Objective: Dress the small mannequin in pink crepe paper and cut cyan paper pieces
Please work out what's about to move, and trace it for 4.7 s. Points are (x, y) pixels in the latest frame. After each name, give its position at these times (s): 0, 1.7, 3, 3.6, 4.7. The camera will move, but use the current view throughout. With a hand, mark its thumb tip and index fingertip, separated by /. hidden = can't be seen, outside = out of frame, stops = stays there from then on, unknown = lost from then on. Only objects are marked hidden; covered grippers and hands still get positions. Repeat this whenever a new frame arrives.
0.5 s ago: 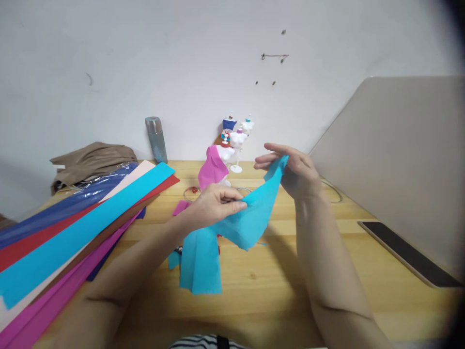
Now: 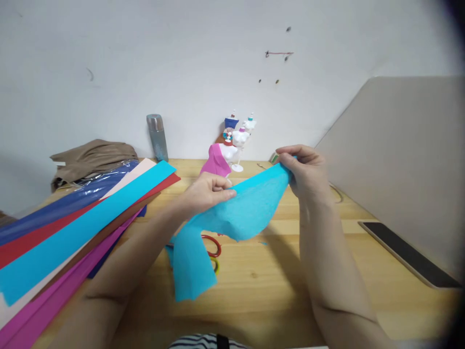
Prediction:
large cyan crepe paper sheet: (229, 213) (228, 197) (209, 193) (210, 192) (212, 196)
left hand: (239, 195)/(224, 202) (236, 164)/(232, 168) (215, 173)/(211, 180) stops
right hand: (274, 155)/(277, 155) (236, 130)/(241, 138) (224, 138)/(228, 143) (223, 143)/(226, 147) (221, 150)/(227, 154)

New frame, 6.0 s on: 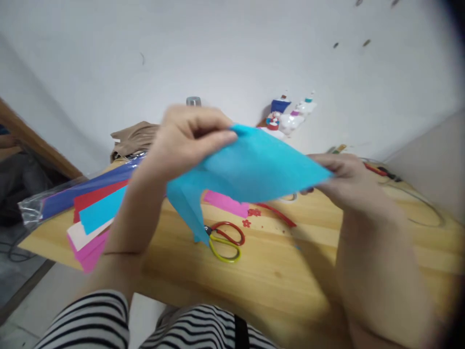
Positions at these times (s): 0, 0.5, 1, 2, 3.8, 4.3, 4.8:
large cyan crepe paper sheet: (240, 167) (253, 240) (239, 268) stops
small mannequin in pink paper: (256, 139) (256, 139) (256, 139) (254, 156) stops
left hand: (239, 135)/(231, 146) (225, 249)/(219, 262) (244, 261)/(225, 244) (265, 116)/(266, 132) unknown
right hand: (289, 176)/(291, 178) (256, 214)/(260, 219) (267, 194)/(273, 200) (243, 180)/(252, 188) (243, 176)/(250, 186) (244, 180)/(246, 180) (254, 177)/(253, 175)

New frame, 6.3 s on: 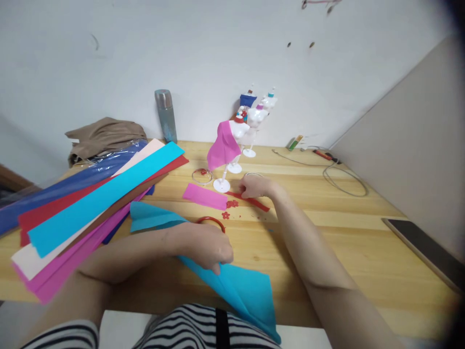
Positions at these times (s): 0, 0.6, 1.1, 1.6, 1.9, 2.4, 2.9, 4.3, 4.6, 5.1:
narrow red paper strip: (250, 200) (256, 203) (225, 175) (223, 175) (223, 171) (219, 168) (220, 166) (239, 135) (241, 137) (242, 137)
left hand: (213, 273)/(209, 265) (228, 191)/(222, 188) (218, 174)/(214, 180) unknown
right hand: (246, 197)/(246, 196) (246, 198)/(245, 197) (233, 187)/(239, 185) (226, 179)/(234, 184) (251, 122)/(252, 120) (242, 124)/(246, 125) (241, 124)/(249, 122) (236, 121)/(243, 119) stops

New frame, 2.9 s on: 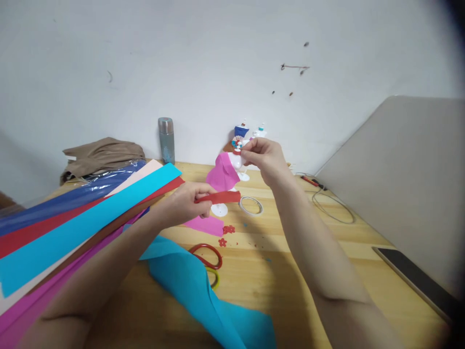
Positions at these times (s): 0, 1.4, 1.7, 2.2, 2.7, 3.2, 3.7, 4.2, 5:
narrow red paper strip: (221, 197) (238, 171) (239, 172) (240, 171) (240, 172) (241, 170) (241, 171) (241, 169) (243, 165)
left hand: (206, 207)/(216, 205) (234, 176)/(242, 159) (236, 177)/(242, 155) (233, 177)/(240, 150) (232, 176)/(239, 156) (238, 174)/(241, 156) (240, 174)/(242, 159) (239, 171)/(247, 156) (237, 169)/(242, 142)
right hand: (238, 154)/(245, 154) (233, 152)/(240, 150) (234, 152)/(238, 150) (231, 149)/(239, 147) (236, 152)/(243, 153) (234, 152)/(239, 152) (231, 146)/(240, 154) (239, 141)/(240, 154) (235, 147)/(239, 156)

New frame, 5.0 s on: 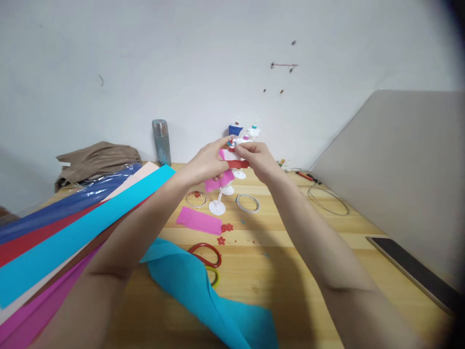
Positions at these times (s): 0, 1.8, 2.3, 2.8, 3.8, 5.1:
large cyan crepe paper sheet: (201, 294) (210, 274) (218, 212) (229, 200) (229, 214) (168, 161)
narrow red paper strip: (237, 164) (178, 197) stops
left hand: (231, 168)/(235, 141) (202, 244)/(205, 234) (205, 210)/(193, 206) (216, 195)/(218, 188) (232, 200)/(209, 209) (151, 144)/(152, 149)
right hand: (228, 147)/(233, 155) (240, 267)/(230, 274) (263, 202)/(251, 184) (284, 172)/(282, 167) (290, 179)/(293, 176) (236, 197)/(239, 196)

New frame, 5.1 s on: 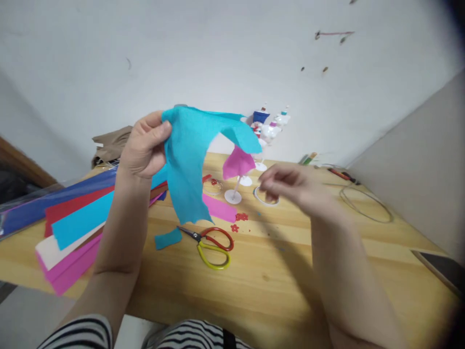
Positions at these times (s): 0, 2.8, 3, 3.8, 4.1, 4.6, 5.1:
large cyan crepe paper sheet: (190, 141) hidden hidden (206, 204) (215, 181) (230, 202) (234, 191)
scissors with red and yellow handles: (207, 241) (269, 264) (278, 301) (290, 191) (333, 168) (359, 155) (362, 153)
small cyan paper scrap: (168, 239) (168, 239) (294, 346) (257, 230) stops
right hand: (257, 183)/(260, 183) (273, 285)/(260, 269) (280, 300)/(274, 296) (281, 185)/(269, 183) (308, 158)/(313, 158) (311, 157)/(327, 148) unknown

